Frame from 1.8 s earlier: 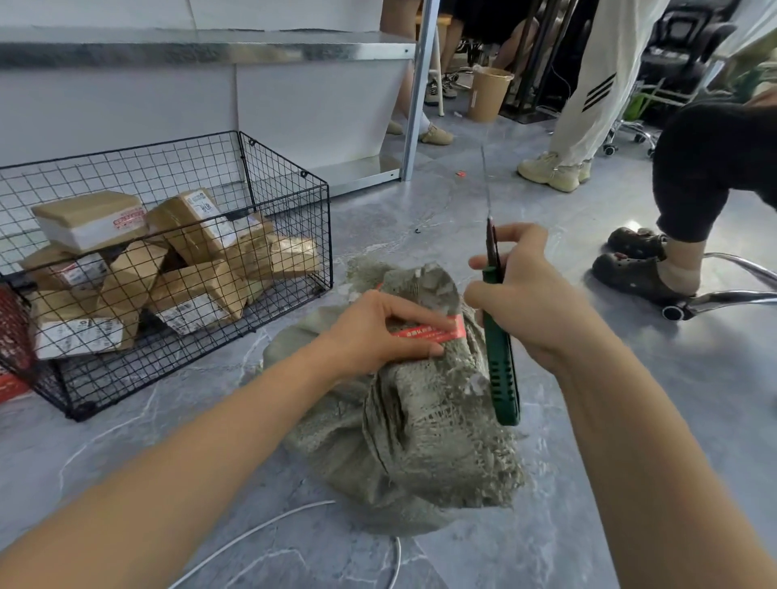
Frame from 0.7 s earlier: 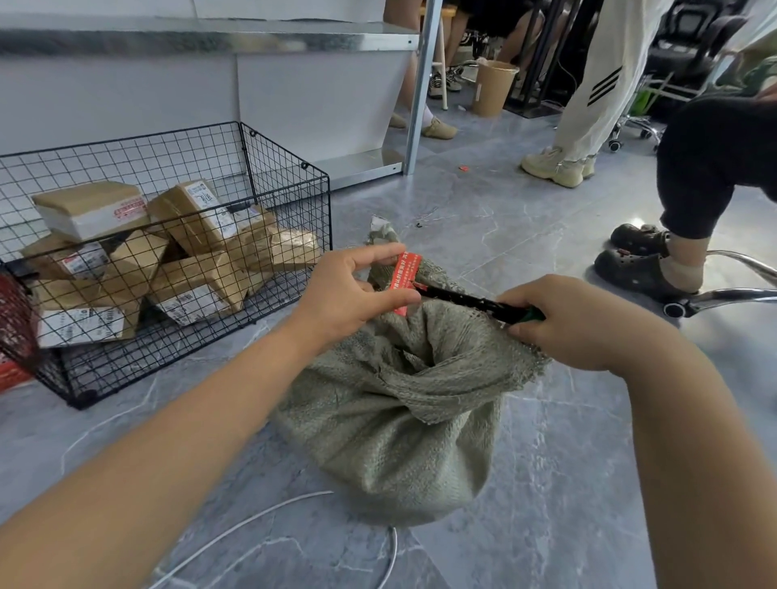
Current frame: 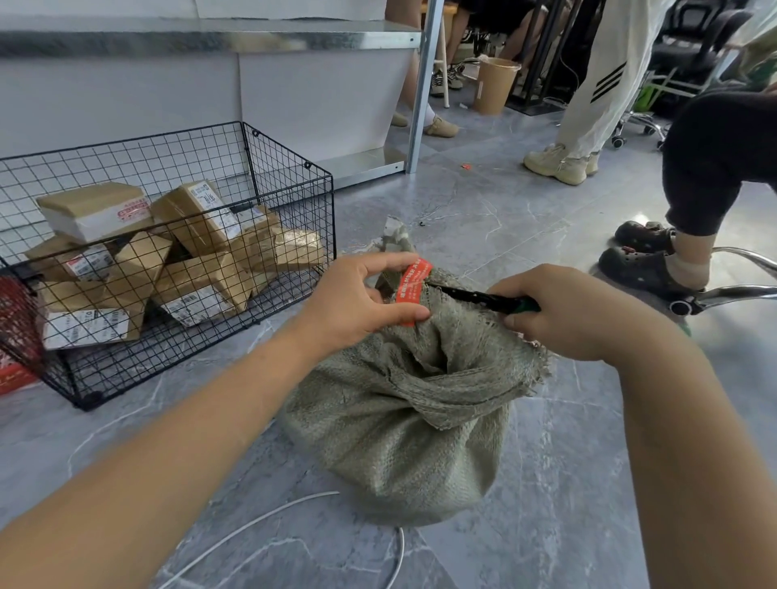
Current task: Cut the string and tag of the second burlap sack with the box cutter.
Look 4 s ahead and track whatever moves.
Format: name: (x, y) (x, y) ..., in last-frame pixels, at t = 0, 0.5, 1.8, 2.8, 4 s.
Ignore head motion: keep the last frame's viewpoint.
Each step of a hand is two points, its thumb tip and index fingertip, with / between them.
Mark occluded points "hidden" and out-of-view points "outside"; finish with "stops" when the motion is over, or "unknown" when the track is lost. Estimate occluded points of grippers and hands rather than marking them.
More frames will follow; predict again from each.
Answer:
gray-green woven sack: (404, 401) (403, 394) (387, 398) (394, 401) (424, 393)
green and black box cutter: (510, 304) (490, 294) (428, 354) (469, 264) (613, 274)
left hand: (430, 315)/(425, 258) (420, 279)/(409, 269) (392, 251)/(378, 260) (422, 351)/(448, 283) (486, 322)/(465, 287)
right hand: (503, 315)/(494, 326) (472, 299)/(450, 301) (404, 302)/(381, 308) (430, 251)/(445, 278) (569, 271)/(574, 264)

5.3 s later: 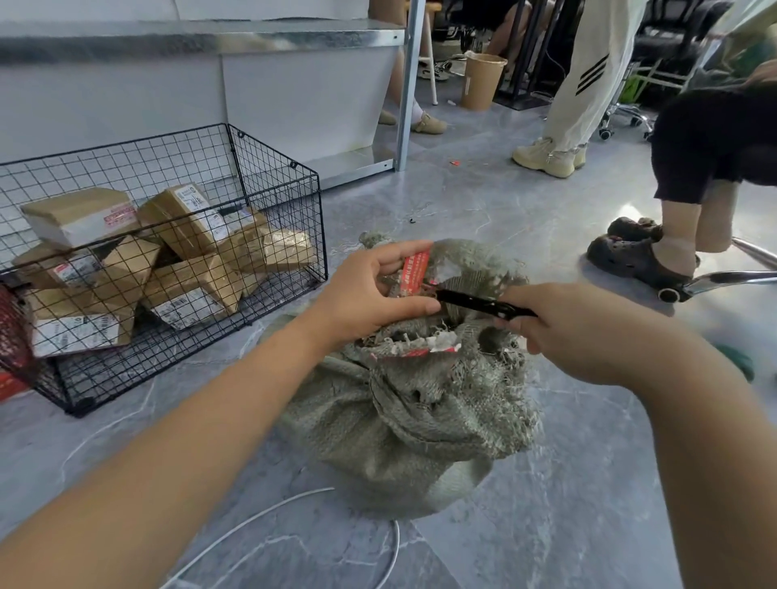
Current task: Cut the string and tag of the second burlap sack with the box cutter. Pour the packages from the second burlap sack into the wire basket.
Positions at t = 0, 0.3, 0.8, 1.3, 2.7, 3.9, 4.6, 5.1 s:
gray-green woven sack: (410, 391) (409, 391) (405, 392) (401, 388) (382, 374) (354, 344) (189, 368) (51, 308)
green and black box cutter: (510, 311) (507, 311) (512, 287) (447, 312) (557, 402) (495, 531) (495, 531) hidden
left hand: (455, 312)/(442, 239) (453, 312)/(445, 241) (435, 279)/(433, 280) (410, 245)/(418, 248) (543, 383)/(540, 373) (411, 425)/(397, 411) (106, 343)/(84, 331) outside
right hand: (501, 311)/(485, 321) (487, 308)/(470, 320) (494, 289)/(500, 319) (445, 287)/(427, 305) (523, 344)/(515, 333) (451, 393)/(451, 388) (279, 338)/(288, 333) (172, 171)/(169, 189)

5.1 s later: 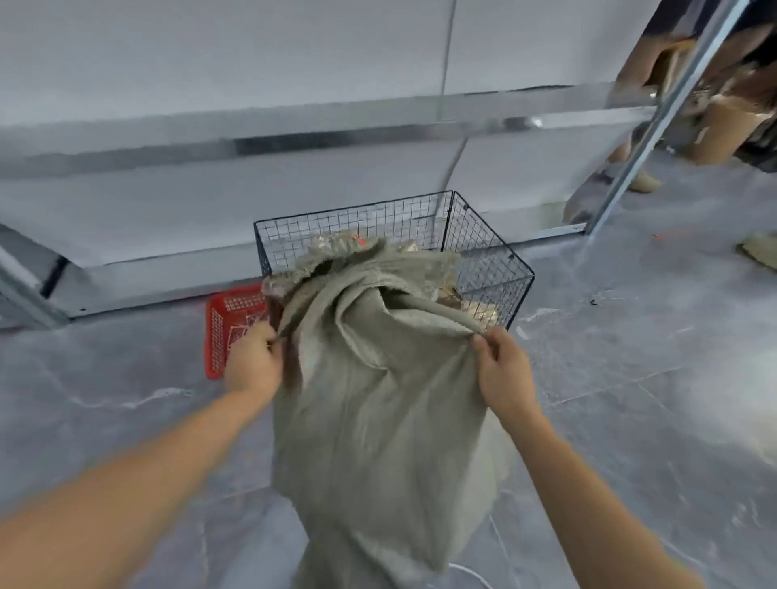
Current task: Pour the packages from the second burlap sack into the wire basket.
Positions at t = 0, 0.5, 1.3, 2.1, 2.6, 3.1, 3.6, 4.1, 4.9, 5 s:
gray-green woven sack: (382, 413) (299, 166) (374, 190) (367, 195) (379, 208) (350, 167) (338, 171) (350, 76) outside outside
left hand: (276, 341)/(277, 348) (170, 107)/(181, 129) (293, 167)/(301, 168) (395, 254)/(385, 250) (345, 252)/(355, 234) (274, 126)/(275, 124) (285, 111)/(280, 103) (242, 72)/(250, 56) outside outside
right hand: (478, 333)/(473, 348) (461, 58)/(461, 45) (437, 154)/(428, 168) (444, 196)/(447, 205) (447, 234)/(439, 226) (433, 215)/(435, 223) (384, 264)/(392, 269) (455, 80)/(456, 91) outside outside

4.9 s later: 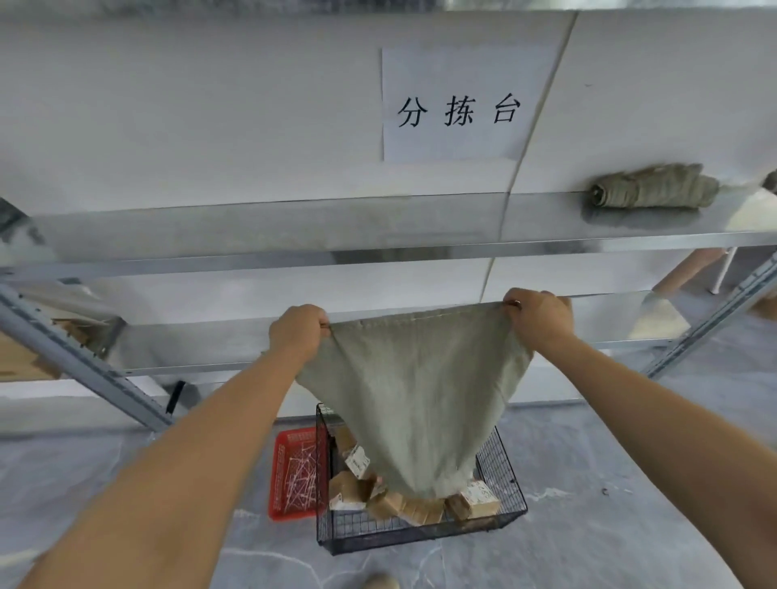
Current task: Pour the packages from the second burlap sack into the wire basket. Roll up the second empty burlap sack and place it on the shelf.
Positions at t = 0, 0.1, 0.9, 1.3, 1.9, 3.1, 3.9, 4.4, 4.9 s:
gray-green woven sack: (415, 389) (418, 386) (399, 374) (401, 374) (405, 363) (391, 407) (440, 409) (412, 406) (426, 398)
left hand: (319, 325)/(327, 328) (318, 314)/(325, 316) (286, 264)/(283, 266) (281, 258)/(270, 261) (302, 283)/(304, 277) (345, 263)/(343, 261) (368, 255)/(366, 247) (359, 239)/(362, 231) (380, 247)/(392, 227)
right hand: (518, 297)/(503, 300) (526, 289)/(508, 292) (510, 233)/(525, 241) (521, 225)/(535, 234) (496, 233)/(513, 227) (476, 274)/(512, 279) (512, 236)/(545, 174) (487, 245)/(484, 212) (495, 247)/(462, 218)

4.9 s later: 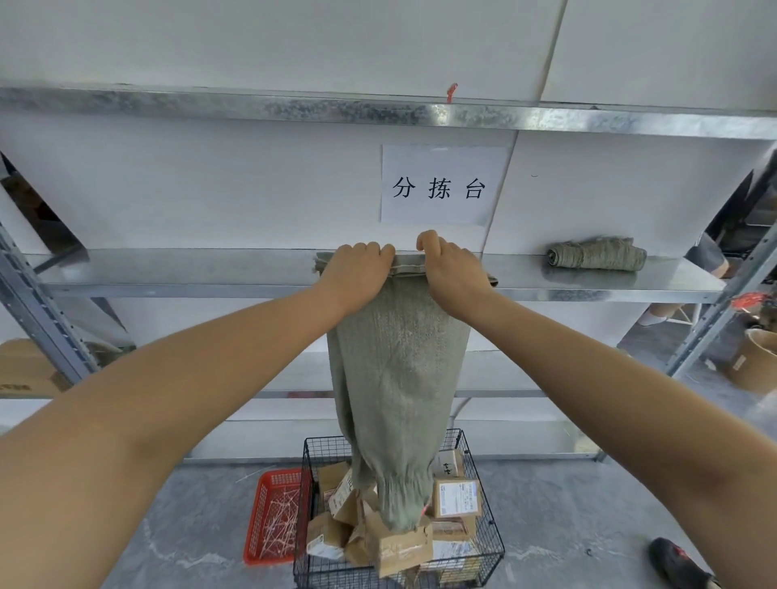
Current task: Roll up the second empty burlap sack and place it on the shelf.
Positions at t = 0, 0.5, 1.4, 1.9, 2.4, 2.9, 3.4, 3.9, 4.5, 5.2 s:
gray-green woven sack: (398, 370) (371, 396) (373, 388) (377, 392) (365, 371) (381, 387) (372, 383) (368, 375) (380, 375) (369, 389)
left hand: (371, 260)/(380, 250) (375, 280)/(381, 271) (386, 307)/(380, 286) (369, 300)/(376, 283) (378, 290)/(385, 270) (383, 307)/(378, 291) (386, 318)/(383, 299) (388, 323)/(378, 299) (392, 322)/(387, 293) (388, 339)/(390, 307)
right hand: (446, 263)/(426, 245) (418, 290)/(420, 282) (398, 310)/(405, 288) (413, 319)/(404, 307) (409, 305)/(408, 290) (396, 320)/(400, 294) (395, 309)/(391, 285) (395, 306)/(394, 292) (413, 301)/(406, 293) (396, 332)/(401, 313)

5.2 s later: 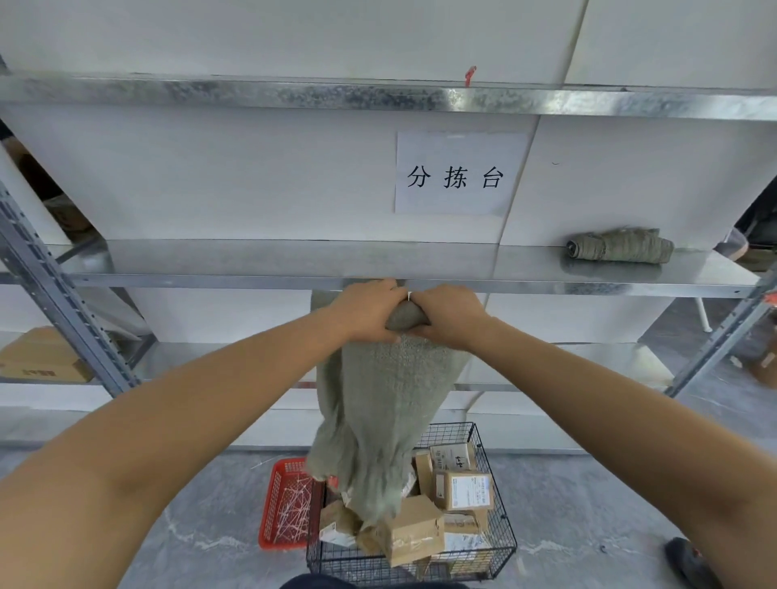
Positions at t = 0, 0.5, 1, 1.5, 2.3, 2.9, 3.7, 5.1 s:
gray-green woven sack: (382, 383) (388, 372) (387, 369) (394, 383) (396, 369) (383, 375) (371, 369) (380, 388)
left hand: (403, 333)/(404, 300) (397, 311)/(391, 304) (403, 351)/(395, 328) (395, 357)/(394, 326) (396, 335)/(394, 312) (389, 344)/(379, 321) (368, 344)/(366, 326) (354, 351)/(353, 337)
right hand: (410, 325)/(416, 306) (407, 345)/(411, 324) (423, 346)/(415, 317) (409, 341)/(410, 334) (413, 333)/(411, 316) (408, 364)/(407, 318) (396, 374)/(397, 345) (404, 387)/(401, 365)

